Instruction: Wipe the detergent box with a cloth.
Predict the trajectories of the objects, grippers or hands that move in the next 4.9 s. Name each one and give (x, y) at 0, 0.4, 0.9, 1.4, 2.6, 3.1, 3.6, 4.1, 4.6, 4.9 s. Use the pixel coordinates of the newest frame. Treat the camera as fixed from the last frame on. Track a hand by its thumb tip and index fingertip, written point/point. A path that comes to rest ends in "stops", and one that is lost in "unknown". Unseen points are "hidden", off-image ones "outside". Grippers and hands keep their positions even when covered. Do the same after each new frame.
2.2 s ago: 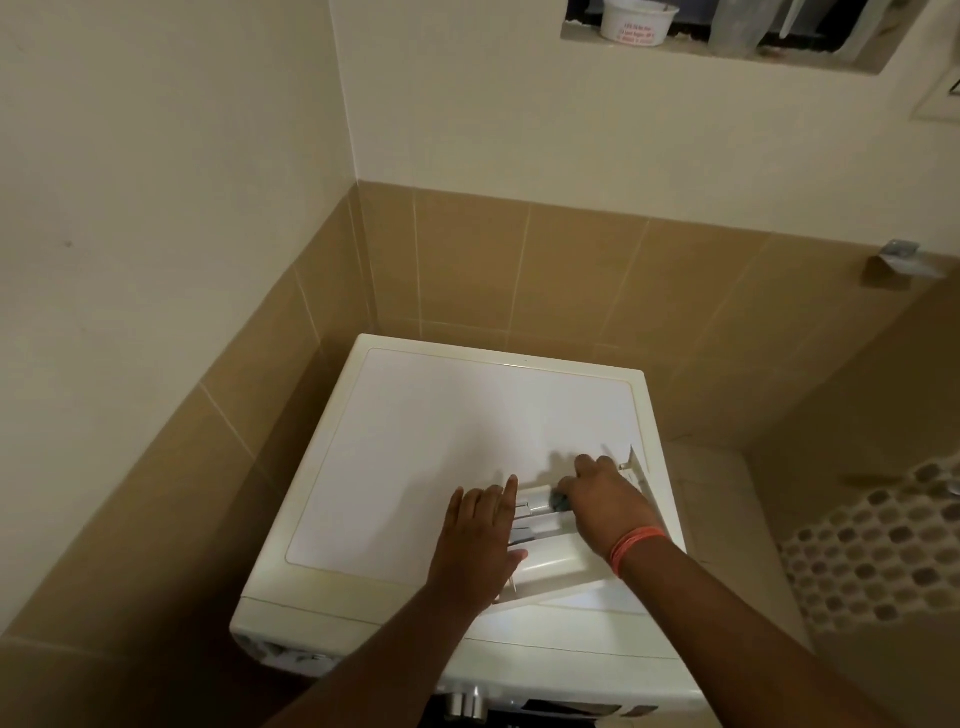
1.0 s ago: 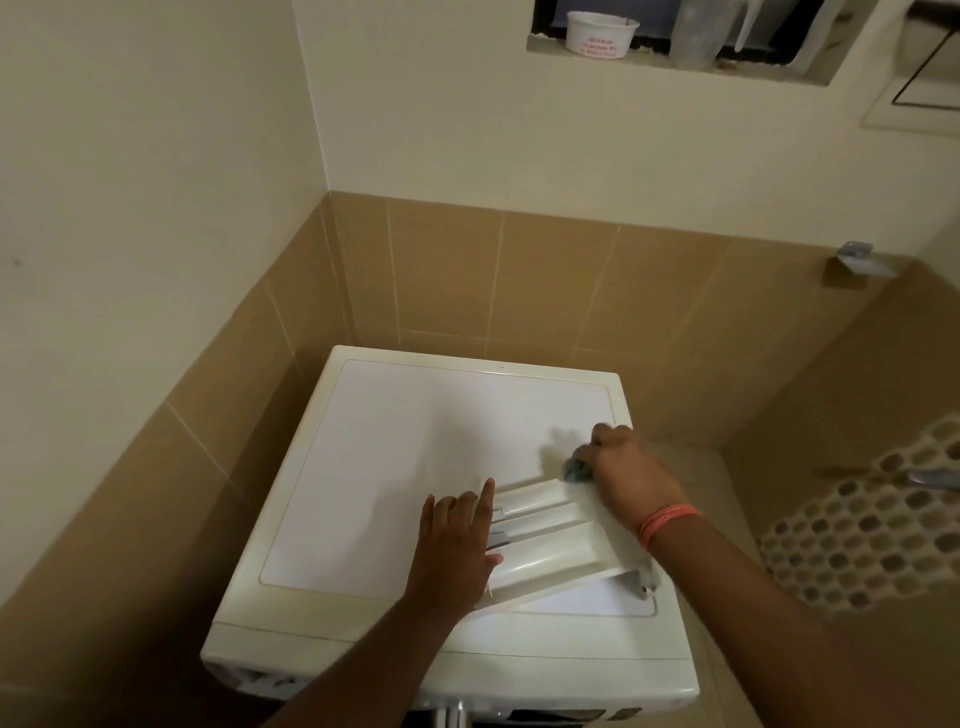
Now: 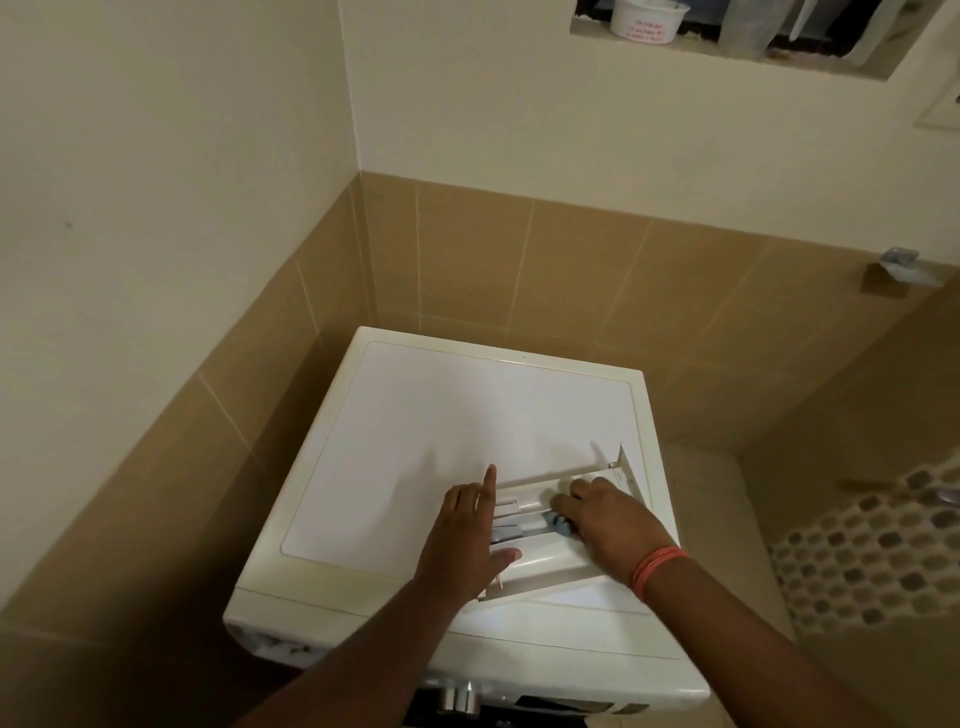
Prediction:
blue cloth: (562, 524) (502, 531) (496, 536) hidden (499, 566) (497, 562) (501, 561) (506, 561) (570, 543) (519, 558)
left hand: (524, 547)/(489, 462) (518, 550)/(482, 461) (515, 543)/(478, 460) (516, 547)/(486, 462) (475, 494)/(492, 473) (459, 504)/(480, 470) (464, 501)/(484, 476) (463, 496)/(484, 472) (455, 499)/(477, 471) (454, 506)/(473, 471)
right hand: (579, 532)/(553, 508) (520, 542)/(491, 525) (519, 545)/(485, 521) (575, 513)/(558, 503) (523, 607)/(487, 574) (526, 588)/(483, 564) (527, 586)/(484, 561) (535, 585)/(498, 565) (590, 553)/(581, 538) (534, 565)/(524, 550)

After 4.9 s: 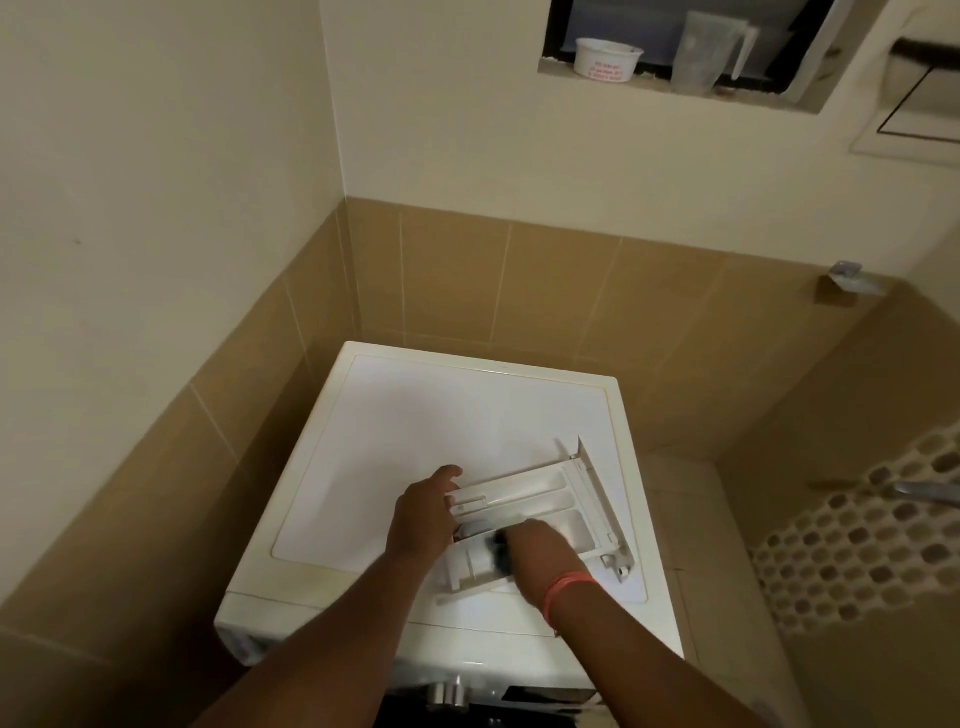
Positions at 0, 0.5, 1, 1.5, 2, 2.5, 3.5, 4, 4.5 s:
white detergent drawer: (530, 519) (527, 527) (514, 526) (517, 517) (533, 513) (535, 501) (535, 403) (540, 471) (497, 495)
blue cloth: (502, 551) (508, 530) (432, 549) (416, 559) (600, 555) (576, 539) (558, 479) (553, 470) (548, 462)
left hand: (440, 504)/(458, 471) (424, 496)/(447, 492) (413, 499)/(438, 493) (417, 492)/(438, 486) (453, 491)/(455, 476) (508, 463)/(488, 478) (458, 399)/(484, 401) (479, 417)/(487, 424) (468, 442)/(442, 432)
right hand: (517, 556)/(508, 544) (524, 551)/(515, 521) (452, 580)/(430, 547) (434, 580)/(417, 568) (622, 575)/(602, 547) (582, 561)/(564, 518) (570, 472)/(574, 473) (580, 496)/(595, 516) (558, 470)/(537, 449)

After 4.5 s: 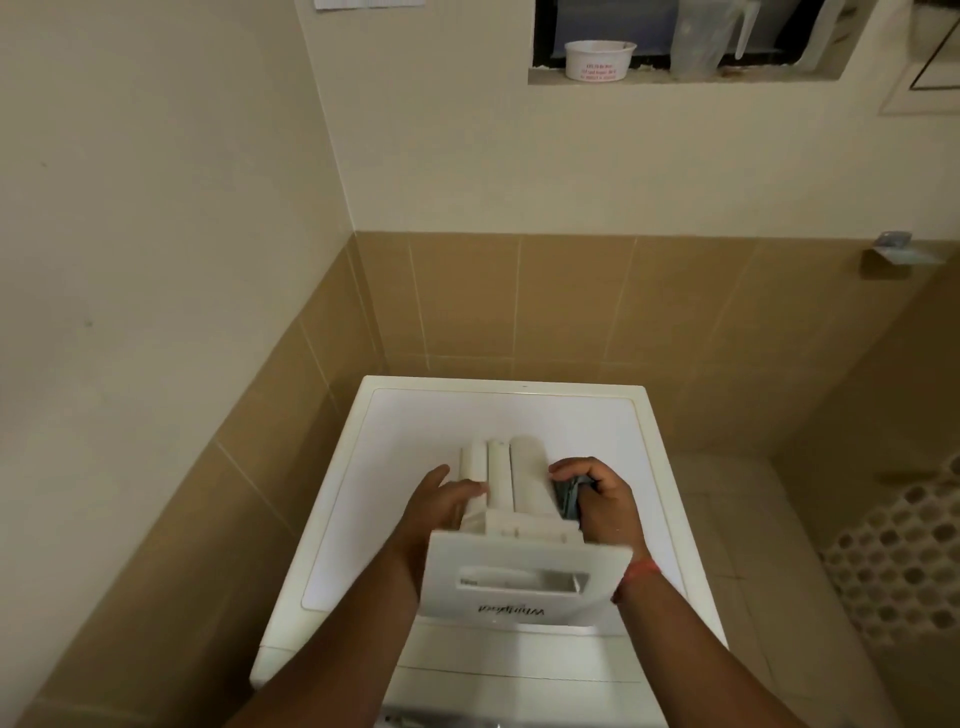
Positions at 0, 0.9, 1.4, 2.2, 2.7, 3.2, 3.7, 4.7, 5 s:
white detergent drawer: (519, 533) (474, 511) (496, 528) (495, 526) (503, 523) stops
blue cloth: (570, 494) (577, 494) (595, 490) (469, 486) (441, 485) (445, 483) (491, 460) (512, 559) (514, 560)
left hand: (482, 480)/(459, 468) (458, 504)/(430, 513) (498, 552)/(499, 589) (445, 558)/(413, 492) (436, 562)/(418, 499) (440, 565)/(422, 501) (440, 583)/(422, 517) (447, 560)/(424, 496) (446, 561)/(424, 497)
right hand: (581, 501)/(556, 481) (580, 506)/(581, 479) (604, 498)/(599, 478) (492, 502)/(477, 460) (449, 527)/(428, 477) (457, 509)/(443, 459) (509, 475)/(499, 449) (538, 586)/(505, 551) (512, 642)/(490, 573)

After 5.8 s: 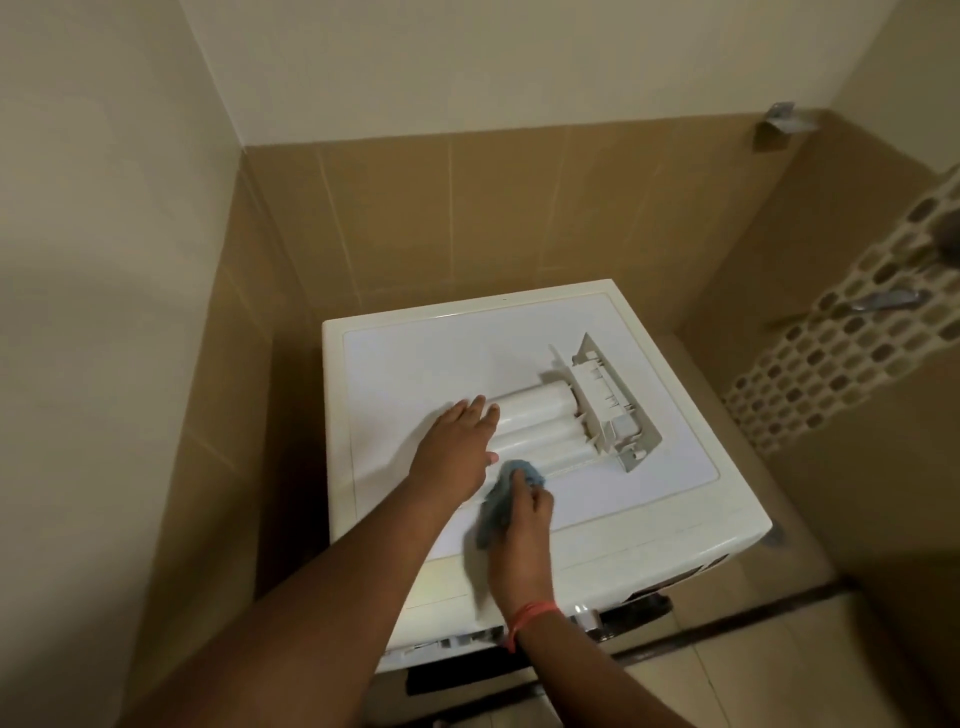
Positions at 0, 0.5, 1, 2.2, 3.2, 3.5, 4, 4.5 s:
blue cloth: (507, 495) (544, 469) (559, 427) (540, 473) (518, 414) (467, 435) (484, 413) (506, 406)
left hand: (493, 446)/(494, 396) (491, 450)/(494, 400) (490, 450)/(493, 398) (495, 460)/(495, 403) (569, 511)/(528, 445) (556, 533)/(520, 459) (539, 529)/(530, 453) (573, 530)/(528, 459)
right hand: (503, 520)/(511, 473) (548, 498)/(567, 456) (567, 457)/(560, 419) (549, 468)/(523, 448) (547, 418)/(504, 397) (502, 464)/(477, 463) (502, 424)/(477, 425) (490, 401)/(500, 402)

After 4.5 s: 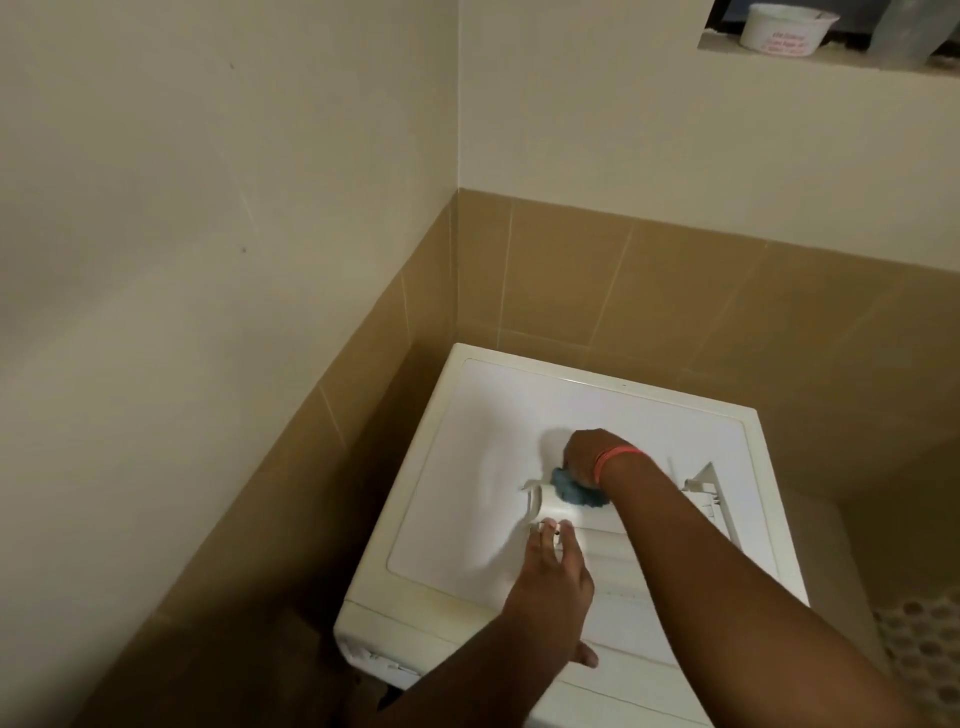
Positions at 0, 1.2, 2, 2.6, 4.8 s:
white detergent drawer: (622, 537) (638, 544) (632, 545) (630, 538) (649, 554)
blue cloth: (576, 488) (561, 481) (645, 509) (606, 522) (535, 573)
left hand: (591, 651)/(576, 551) (602, 635)/(580, 546) (577, 657)/(583, 541) (577, 659)/(584, 540) (632, 514)/(611, 493)
right hand: (562, 476)/(572, 482) (587, 499)/(559, 480) (649, 547)/(629, 497) (615, 556)/(584, 524) (545, 611)/(521, 582)

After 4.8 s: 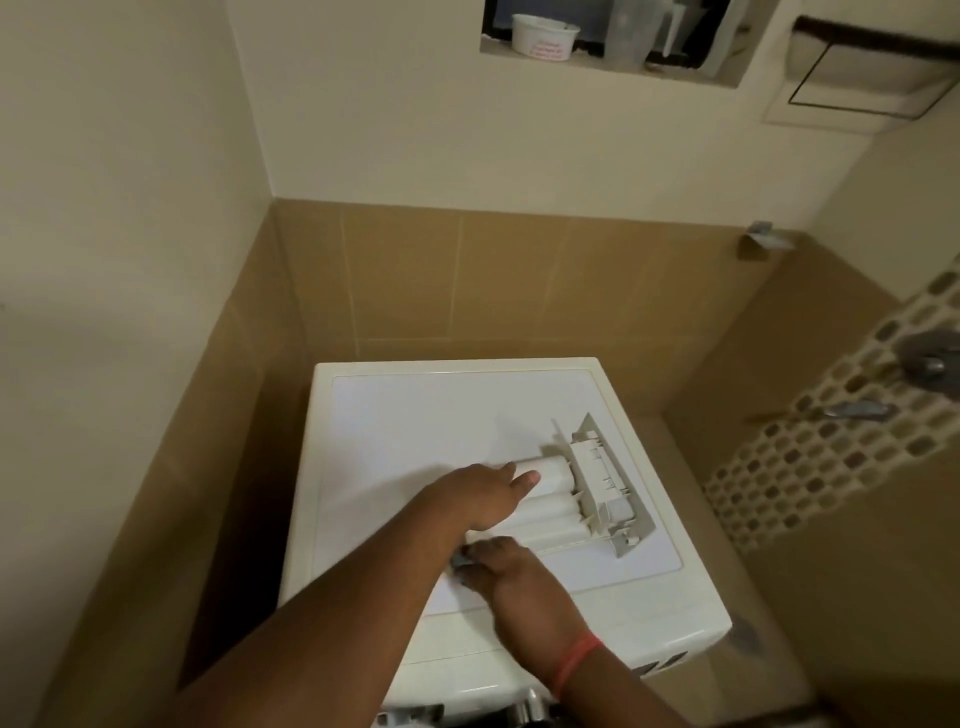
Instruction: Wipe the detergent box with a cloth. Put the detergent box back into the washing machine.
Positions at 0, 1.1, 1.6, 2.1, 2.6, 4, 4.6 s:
white detergent drawer: (555, 501) (570, 498) (567, 498) (541, 461) (427, 568) outside outside
blue cloth: (462, 560) (628, 553) (627, 567) (656, 547) stops
left hand: (534, 473)/(511, 461) (605, 501)/(638, 483) (607, 500)/(626, 487) (537, 474)/(560, 459) (262, 511)/(318, 521) outside outside
right hand: (484, 589)/(455, 572) (673, 517)/(666, 525) (644, 497)/(634, 502) (590, 470)/(563, 465) (484, 568)/(469, 544) outside outside

